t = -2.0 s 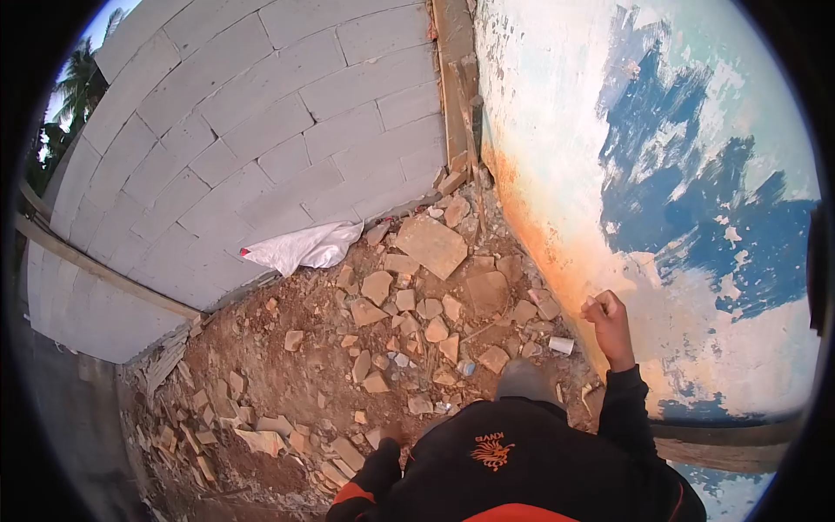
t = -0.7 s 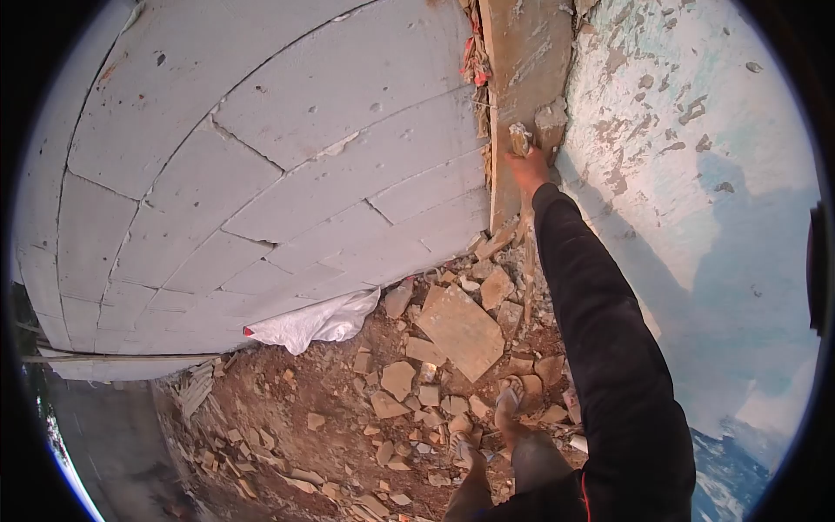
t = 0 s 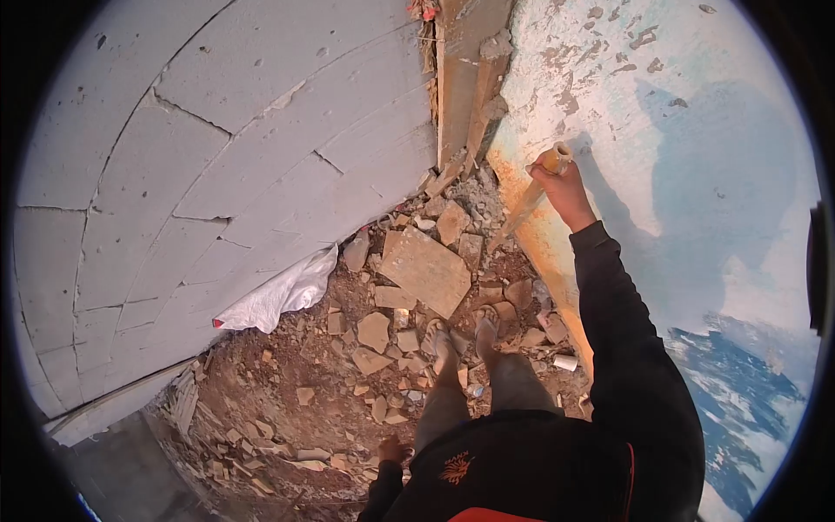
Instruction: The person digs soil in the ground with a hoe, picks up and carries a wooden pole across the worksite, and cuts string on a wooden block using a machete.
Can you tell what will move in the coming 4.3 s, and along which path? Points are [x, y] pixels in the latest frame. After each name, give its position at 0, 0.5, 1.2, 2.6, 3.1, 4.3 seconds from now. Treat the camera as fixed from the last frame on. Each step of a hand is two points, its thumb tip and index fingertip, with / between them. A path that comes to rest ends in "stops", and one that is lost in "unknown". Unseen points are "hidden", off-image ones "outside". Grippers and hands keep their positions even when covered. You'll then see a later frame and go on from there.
long bamboo pole: [524, 206] [597, 349] [571, 385] [568, 495] outside outside
left hand: [393, 436]/[400, 439] [369, 389]/[373, 396] [606, 427]/[618, 404] [779, 392]/[760, 392] [694, 462]/[679, 460] outside
right hand: [534, 170]/[539, 170] [642, 330]/[646, 329] [596, 418]/[605, 399] outside/[501, 516] outside [321, 457]/[318, 449]

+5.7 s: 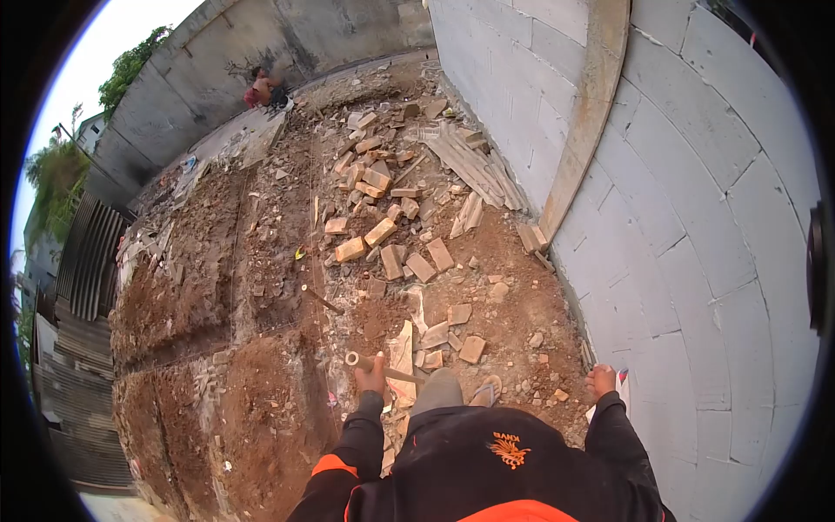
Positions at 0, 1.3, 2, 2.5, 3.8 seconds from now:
long bamboo pole: [389, 373] [372, 145] [366, 78] [359, 64] [363, 46]
left hand: [380, 356]/[378, 359] [360, 147]/[359, 152] [357, 79]/[356, 84] [356, 63]/[355, 66] [366, 45]/[366, 48]
right hand: [594, 367]/[593, 368] [524, 204]/[525, 207] [460, 91]/[462, 93] [451, 84]/[453, 86] [431, 44]/[432, 46]

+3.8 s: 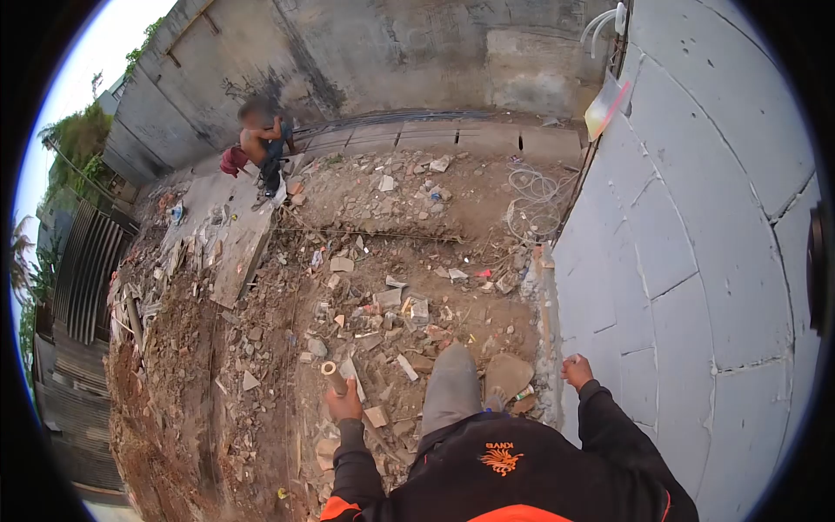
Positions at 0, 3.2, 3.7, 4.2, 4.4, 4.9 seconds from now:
long bamboo pole: [337, 381] hidden hidden [630, 87] [635, 80] [649, 76]

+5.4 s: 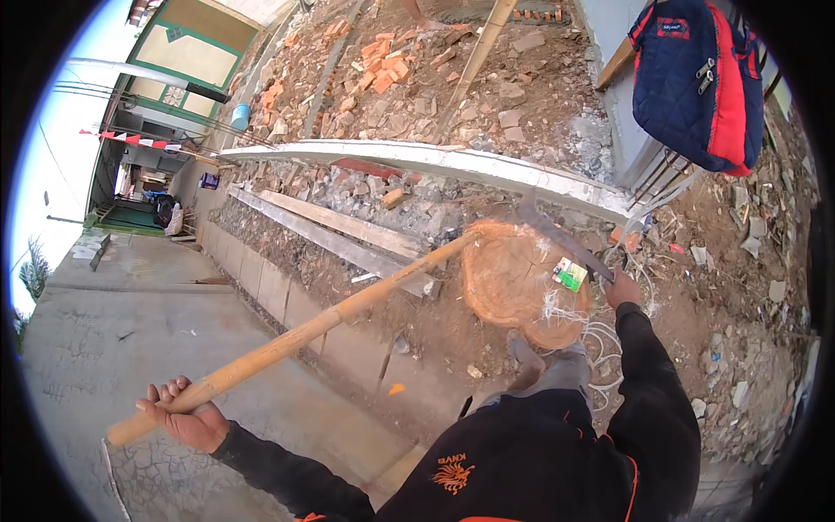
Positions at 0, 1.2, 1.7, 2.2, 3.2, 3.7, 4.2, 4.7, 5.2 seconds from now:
long bamboo pole: [303, 334] [379, 344] [426, 354] [431, 349] [433, 344] [433, 335] [441, 336] [423, 342] [432, 342]
machete: [571, 244] [484, 233] [499, 241] [495, 252] [441, 149] [434, 178] [479, 213] [480, 250] [454, 183]
left hand: [141, 402]/[154, 389] [344, 402]/[338, 387] [396, 435]/[398, 405] [405, 426]/[418, 430] [407, 425]/[423, 434] [412, 421]/[426, 430] [418, 421]/[430, 426] [398, 418]/[415, 430] [402, 420]/[419, 433]
right hand: [607, 284]/[616, 276] [498, 274]/[508, 275] [510, 272]/[517, 277] [506, 277]/[517, 276] [463, 245]/[469, 236] [461, 248]/[473, 246] [494, 252]/[503, 257] [487, 266]/[499, 267] [481, 253]/[494, 254]

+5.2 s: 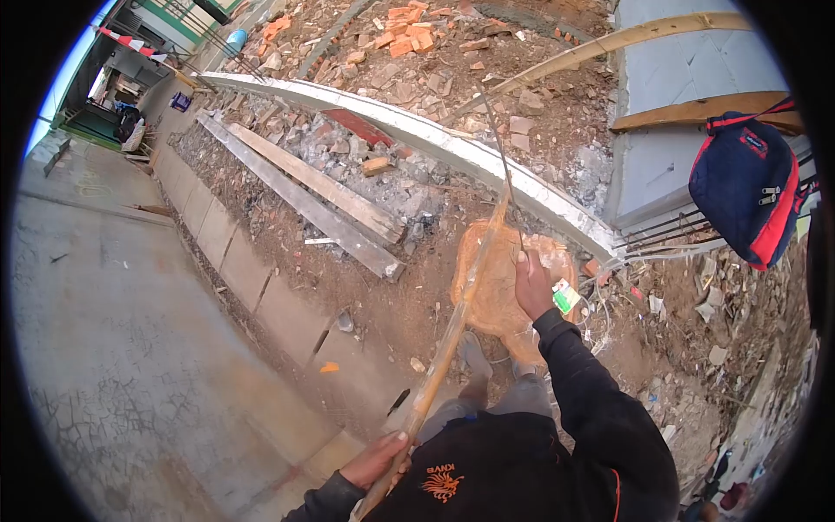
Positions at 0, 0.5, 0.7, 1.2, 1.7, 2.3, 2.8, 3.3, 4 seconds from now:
long bamboo pole: [446, 346] [444, 338] [436, 338] [444, 332] [448, 325] stops
machete: [508, 176] [515, 259] [500, 236] [503, 255] [500, 230] [503, 250] [467, 150] [488, 239] [472, 117]
left hand: [404, 433]/[417, 446] [398, 430]/[414, 446] [396, 429]/[408, 444] [404, 433]/[412, 443] [405, 442]/[409, 451] [414, 439]/[414, 444] [418, 435]/[416, 442] [415, 439]/[413, 446] [420, 442]/[424, 444]
right hand: [519, 259]/[524, 262] [519, 271]/[525, 272] [511, 268]/[513, 277] [509, 277]/[518, 279] [510, 276]/[514, 282] [516, 277]/[521, 284] [501, 244]/[507, 247] [501, 267]/[498, 284] [502, 224]/[506, 226]

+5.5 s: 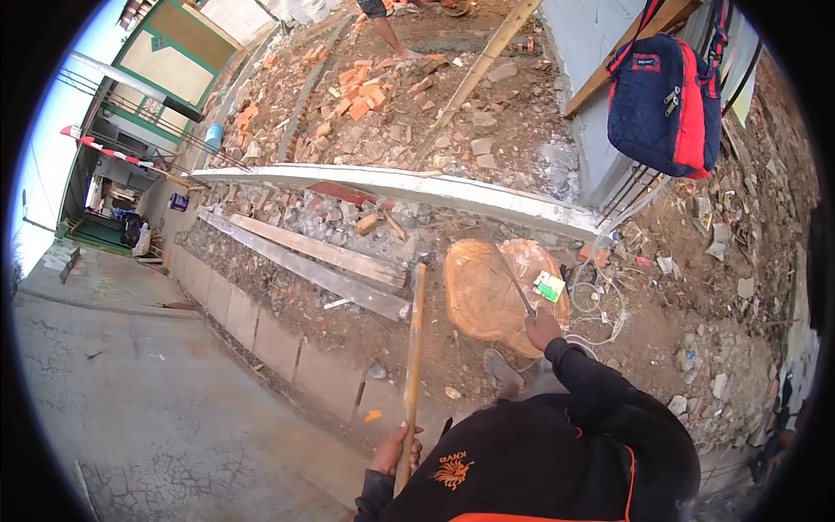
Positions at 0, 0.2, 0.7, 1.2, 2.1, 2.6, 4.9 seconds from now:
long bamboo pole: [414, 372] [408, 374] [393, 365] [382, 361] [572, 334] [681, 346] [730, 87]
machete: [515, 284] [488, 246] [490, 261] [487, 268] [515, 290] [515, 290] hidden
left hand: [405, 424]/[421, 432] [399, 428]/[416, 435] [385, 417]/[402, 427] [367, 422]/[387, 426] [516, 431]/[510, 427] [673, 363]/[669, 353] [725, 79]/[723, 79]
right hand: [528, 319]/[538, 316] [502, 300]/[507, 303] [496, 304]/[504, 308] [495, 316]/[506, 314] [630, 359]/[629, 363] [668, 425]/[671, 426] [740, 240]/[740, 241]

